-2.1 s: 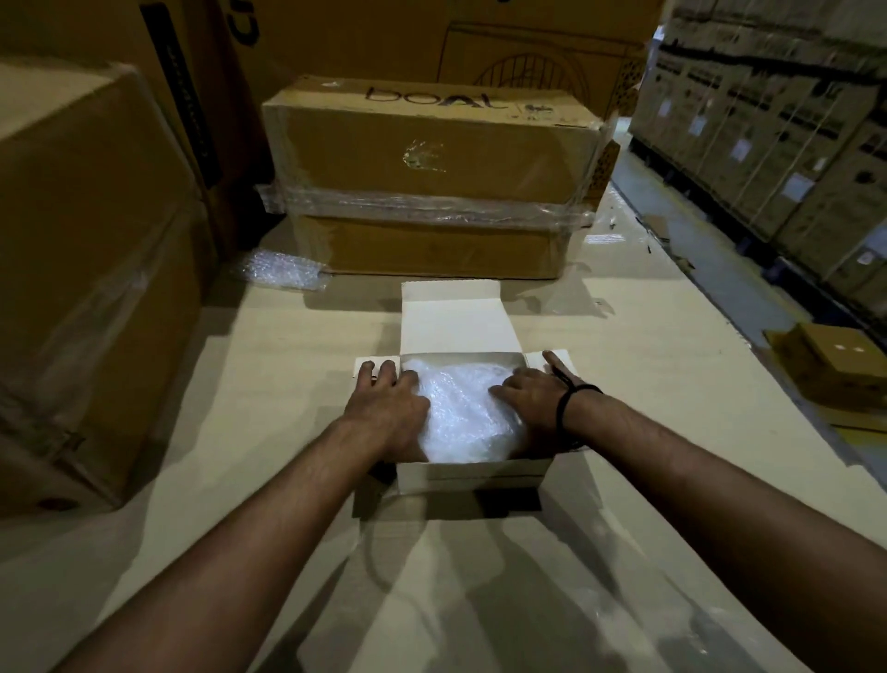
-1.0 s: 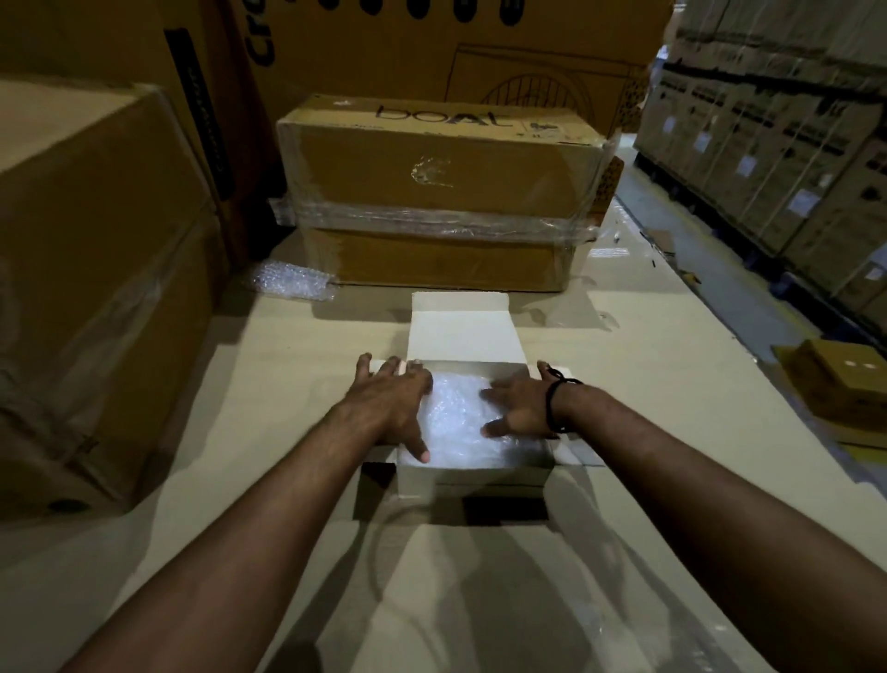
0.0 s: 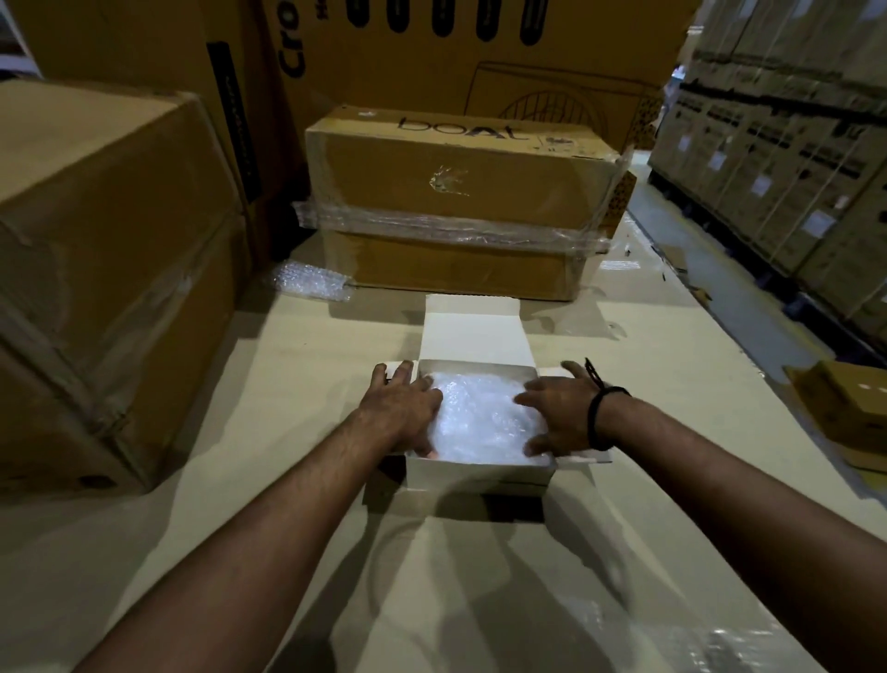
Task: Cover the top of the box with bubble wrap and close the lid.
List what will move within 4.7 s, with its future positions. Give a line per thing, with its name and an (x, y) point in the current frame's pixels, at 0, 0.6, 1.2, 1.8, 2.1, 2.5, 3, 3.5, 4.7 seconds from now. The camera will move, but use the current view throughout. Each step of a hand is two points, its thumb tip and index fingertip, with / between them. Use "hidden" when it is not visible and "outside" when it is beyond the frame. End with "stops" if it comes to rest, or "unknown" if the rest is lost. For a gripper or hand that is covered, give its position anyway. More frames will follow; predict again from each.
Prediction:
bubble wrap sheet: (478, 416) (472, 416) (471, 413) (499, 416) (501, 418) (502, 422) (500, 419) (482, 419) (482, 419)
left hand: (433, 450)/(432, 405) (436, 428)/(433, 401) (398, 376)/(407, 384) (484, 426)/(468, 376) (488, 433)/(481, 394) (487, 433)/(480, 396) (486, 432)/(481, 396) (471, 404)/(468, 367) (453, 405)/(443, 370)
right hand: (519, 447)/(514, 400) (506, 439)/(487, 405) (479, 442)/(462, 423) (513, 432)/(507, 415) (524, 449)/(532, 446) (523, 405)/(506, 382) (531, 451)/(552, 444) (581, 398)/(600, 384) (482, 417)/(489, 379)

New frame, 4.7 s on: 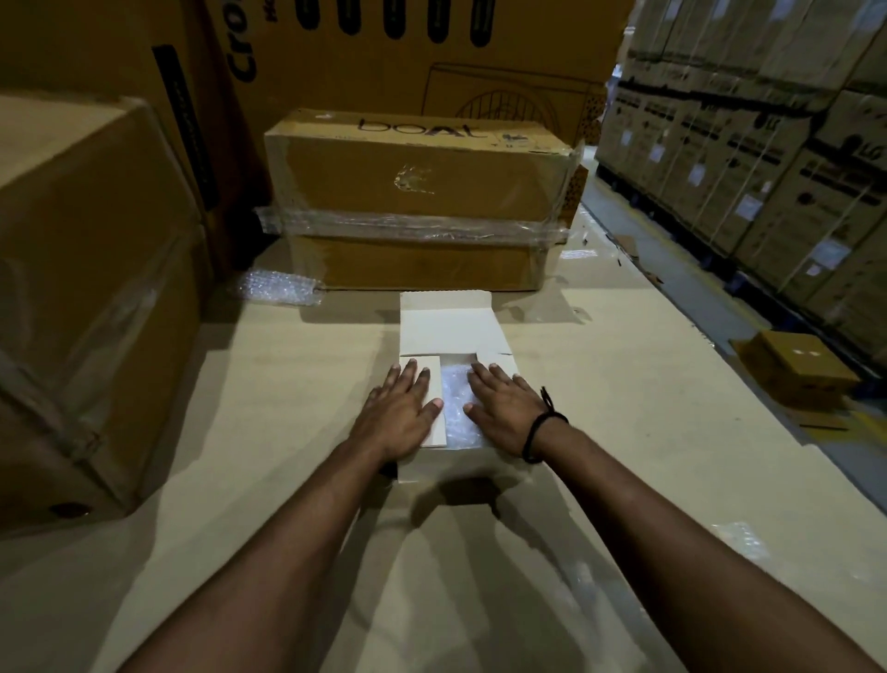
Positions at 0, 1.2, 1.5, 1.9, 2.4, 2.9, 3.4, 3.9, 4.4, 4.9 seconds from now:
left hand: (436, 397)/(424, 364) (401, 366)/(383, 337) (419, 379)/(426, 365) (412, 442)/(425, 416) (417, 421)/(426, 400) (417, 415)/(425, 395) (411, 418)/(424, 399) (409, 435)/(408, 397) (386, 450)/(404, 408) (404, 423)/(405, 409)
right hand: (466, 405)/(468, 369) (516, 282)/(512, 274) (519, 399)/(514, 373) (512, 448)/(503, 414) (516, 423)/(506, 397) (517, 414)/(506, 389) (515, 416)/(505, 392) (470, 438)/(457, 396) (440, 472)/(429, 438) (486, 435)/(487, 407)

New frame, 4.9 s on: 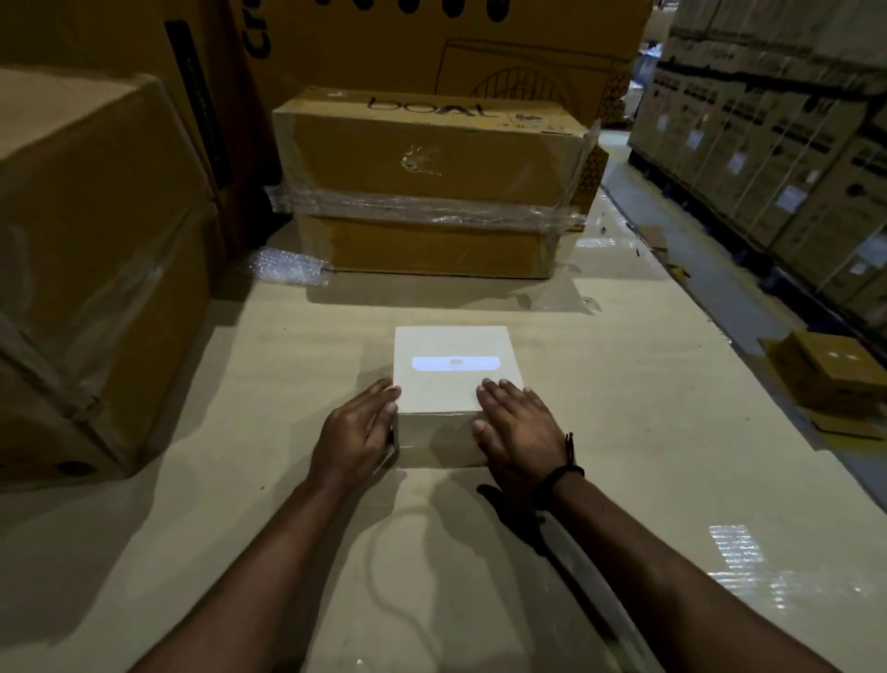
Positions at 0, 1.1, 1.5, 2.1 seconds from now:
small white cardboard box: (456, 394) (450, 359) (442, 334) (441, 330)
left hand: (393, 404)/(397, 390) (392, 401)/(395, 360) (390, 363)/(397, 328) (406, 354)/(403, 336)
right hand: (476, 420)/(481, 393) (478, 400)/(486, 355) (465, 363)/(473, 329) (458, 366)/(467, 327)

